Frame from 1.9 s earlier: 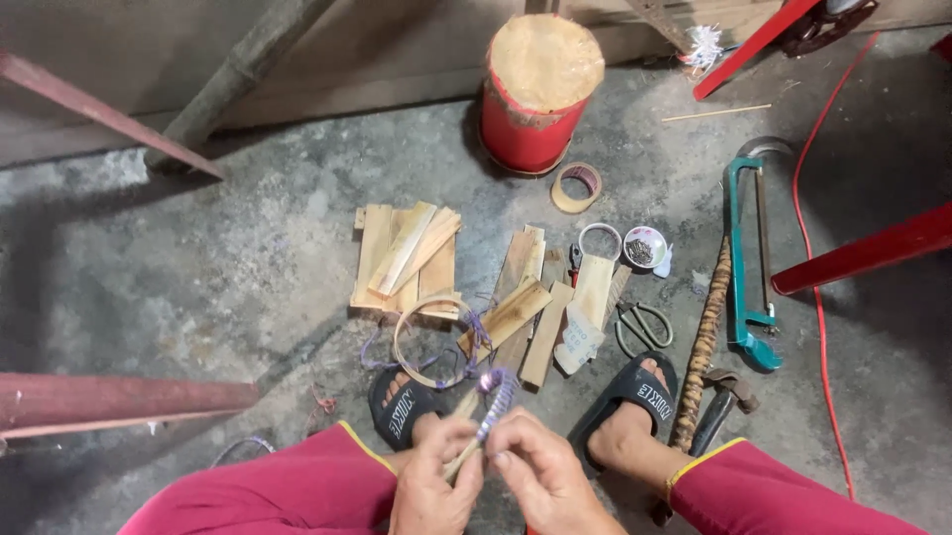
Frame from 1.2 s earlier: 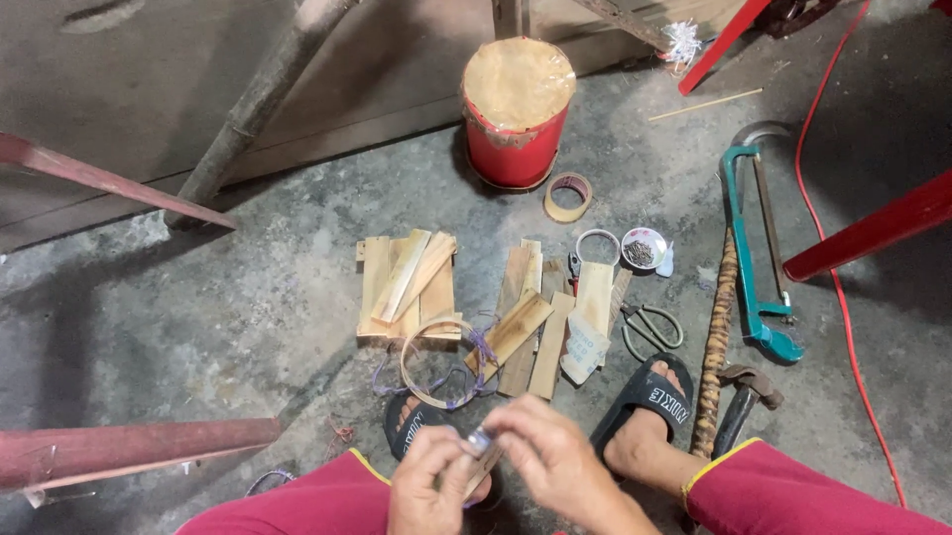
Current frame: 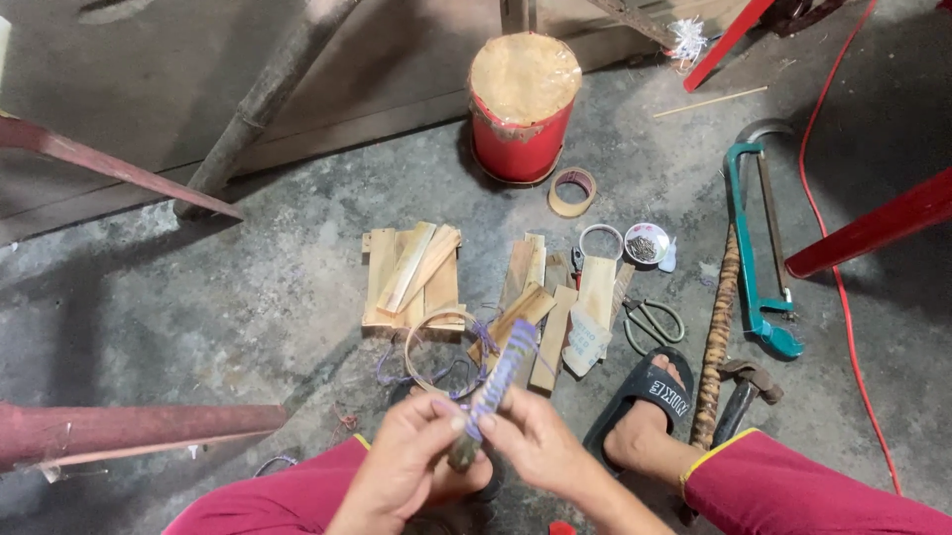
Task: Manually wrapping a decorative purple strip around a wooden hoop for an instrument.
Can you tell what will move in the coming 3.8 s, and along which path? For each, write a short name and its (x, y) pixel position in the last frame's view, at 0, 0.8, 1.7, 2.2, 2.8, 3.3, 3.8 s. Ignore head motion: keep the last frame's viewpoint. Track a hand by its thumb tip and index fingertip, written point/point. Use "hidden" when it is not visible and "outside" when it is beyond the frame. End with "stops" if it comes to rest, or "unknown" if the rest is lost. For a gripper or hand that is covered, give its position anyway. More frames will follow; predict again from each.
wooden hoop partly wrapped in purple: (495, 389) (489, 370) (417, 383) (305, 402) (368, 378) (394, 344) (471, 359)
thin purple strip: (390, 370) (390, 370) (390, 370) (409, 375) hidden hidden hidden
left hand: (468, 421)/(454, 429) (466, 430)/(476, 419) (353, 415)/(357, 405) (240, 433)/(257, 439) (383, 406)/(393, 406) (397, 383)/(403, 373) (462, 394)/(461, 394)
right hand: (479, 420)/(471, 419) (488, 433)/(477, 412) (546, 353)/(528, 351) (483, 398)/(484, 373) (390, 394)/(401, 405) (484, 373)/(478, 387) (474, 400)/(476, 396)

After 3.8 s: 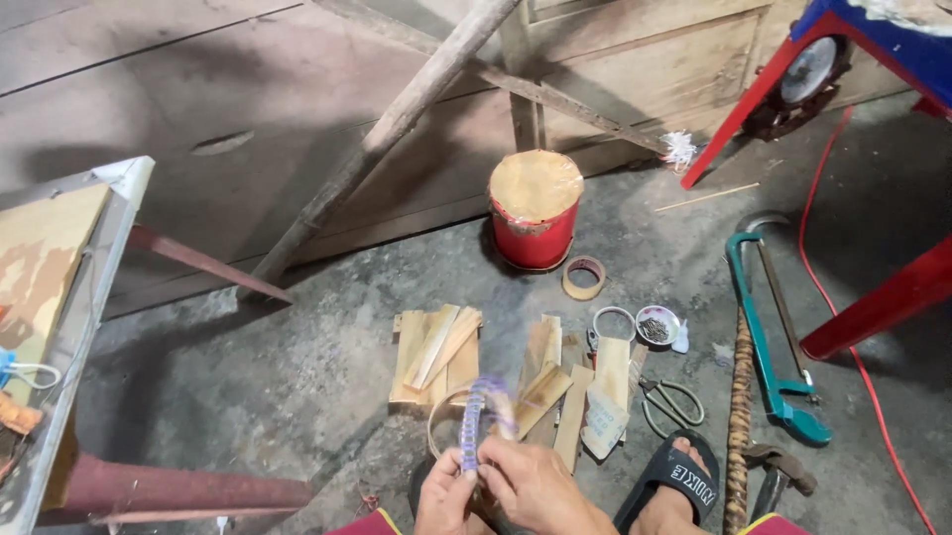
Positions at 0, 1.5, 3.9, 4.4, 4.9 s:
wooden hoop partly wrapped in purple: (483, 431) (483, 430) (376, 401) (426, 419) (373, 384)
thin purple strip: hidden (451, 408) (363, 465) (400, 510) hidden
left hand: (476, 468)/(475, 468) (497, 470)/(500, 467) (412, 406)/(413, 402) (470, 441)/(472, 437) (398, 409)/(402, 402)
right hand: (485, 470)/(487, 466) (500, 440)/(484, 432) unknown

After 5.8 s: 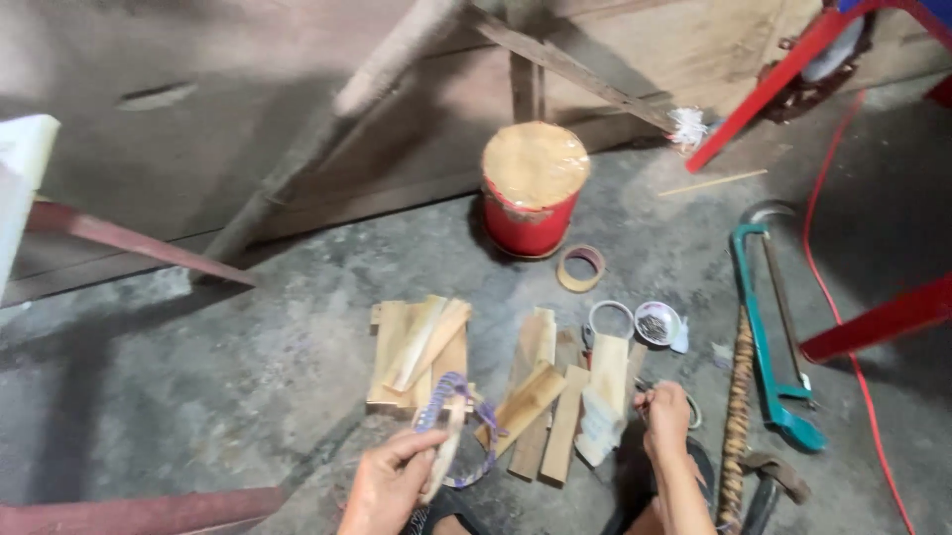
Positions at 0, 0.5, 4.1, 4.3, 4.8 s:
wooden hoop partly wrapped in purple: (440, 434) (475, 431) (473, 469) (477, 466) (455, 464)
left hand: (432, 451)/(449, 435) (467, 483)/(441, 412) outside outside outside
right hand: (643, 398)/(642, 387) (470, 482)/(485, 496) unknown

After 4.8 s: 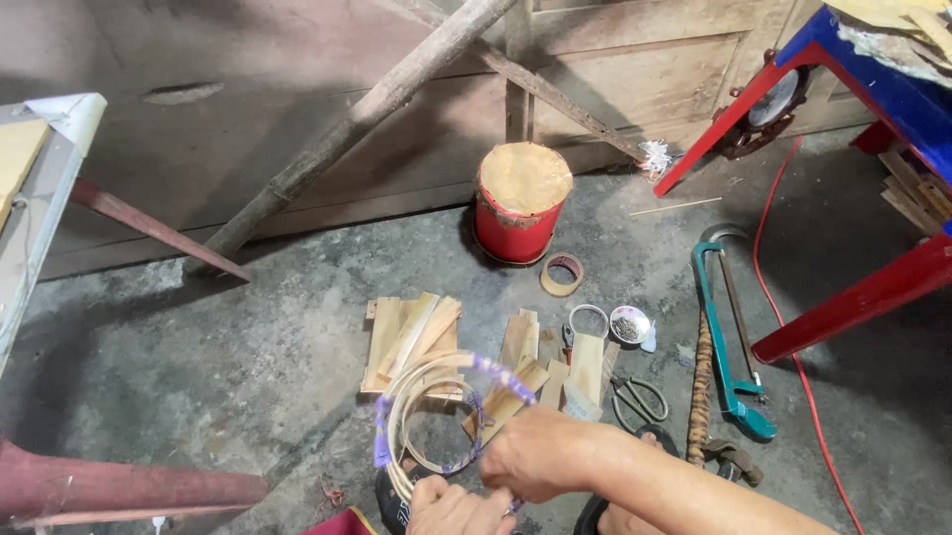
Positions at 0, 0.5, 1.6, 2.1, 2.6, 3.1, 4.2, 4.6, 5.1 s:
wooden hoop partly wrapped in purple: (454, 428) (482, 426) (498, 420) (508, 430) (470, 430) (503, 432) (494, 441) (494, 459) (476, 463)
left hand: (497, 502)/(498, 503) (458, 456)/(458, 467) (472, 461)/(476, 459) (481, 467)/(486, 468) (489, 484)/(490, 477) (477, 469)/(487, 471) (487, 486)/(482, 497) (470, 485)/(470, 509) (506, 524)/outside
right hand: (511, 473)/(504, 476) (485, 464)/(475, 436) (483, 475)/(475, 482) (489, 475)/(491, 448) (503, 472)/(497, 457) (493, 481)/(490, 486) (505, 526)/(490, 497) (509, 527)/outside (504, 488)/(510, 500)

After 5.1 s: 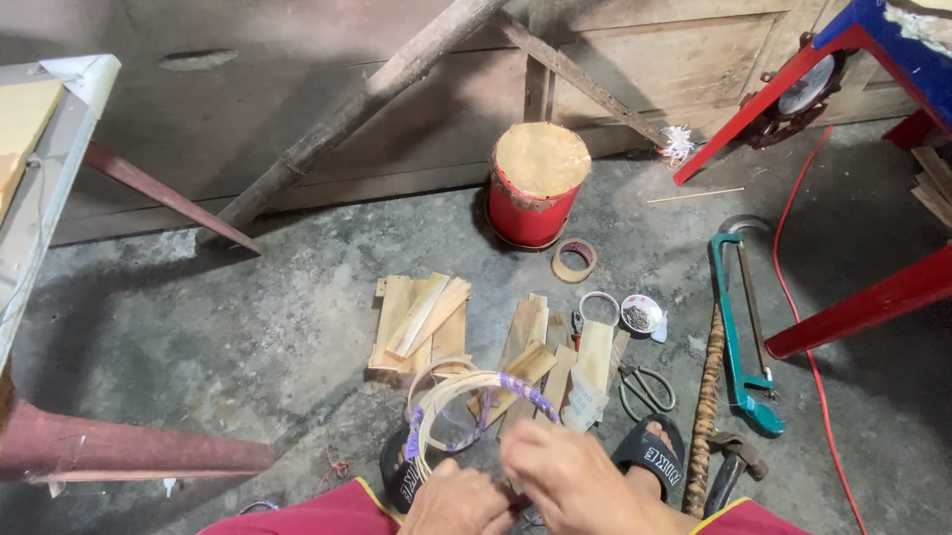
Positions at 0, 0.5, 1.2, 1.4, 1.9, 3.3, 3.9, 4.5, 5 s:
wooden hoop partly wrapped in purple: (482, 443) (458, 445) (475, 432) (487, 437) (490, 480) (467, 474) (461, 460) (475, 462) (460, 450)
thin purple strip: hidden hidden hidden hidden (525, 452) (491, 477) hidden hidden hidden
left hand: (509, 503)/(492, 516) (513, 503)/(494, 499) (460, 442)/(455, 462) (455, 445)/(451, 464) (491, 488)/(499, 493) (516, 525)/(508, 502) (494, 500)/(480, 489) (455, 447)/(454, 473) (447, 442)/(441, 468)
right hand: (509, 469)/(515, 481) (477, 465)/(505, 467) (529, 414)/(531, 405) (461, 486)/(471, 480) (524, 456)/(514, 484) (471, 455)/(474, 472) (542, 285)/(531, 287) (578, 434)/(573, 393) (477, 503)/(489, 506)

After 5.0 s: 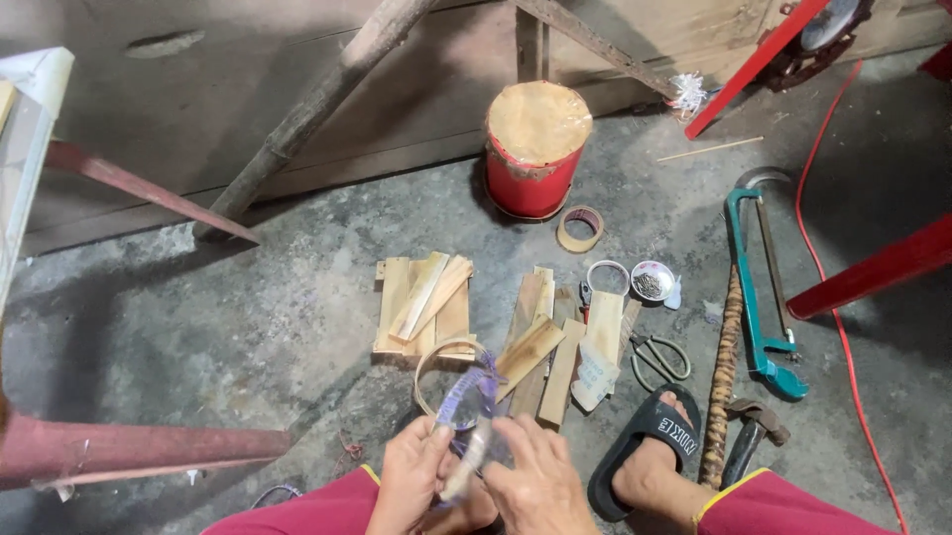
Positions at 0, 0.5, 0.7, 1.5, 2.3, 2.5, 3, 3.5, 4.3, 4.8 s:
wooden hoop partly wrapped in purple: (463, 434) (504, 459) (488, 448) (483, 471) (485, 439) (486, 437) (516, 465) (491, 452) (483, 475) (483, 480)
thin purple strip: hidden (530, 485) (514, 496) (517, 490) hidden hidden hidden (534, 492) (513, 490) (492, 475)
left hand: (450, 427)/(445, 452) (494, 496)/(494, 505) (491, 476)/(488, 472) (533, 527)/outside (480, 460)/(485, 453) (473, 450)/(475, 441) (489, 508)/(503, 511) (509, 511)/(502, 504) outside (494, 441)/(490, 454)
right hand: (481, 487)/(493, 489) (557, 441)/(551, 470) (535, 484)/(529, 510) (472, 418)/(481, 442) (507, 463)/(495, 446) (478, 490)/(471, 489) (555, 469)/(543, 497) unknown

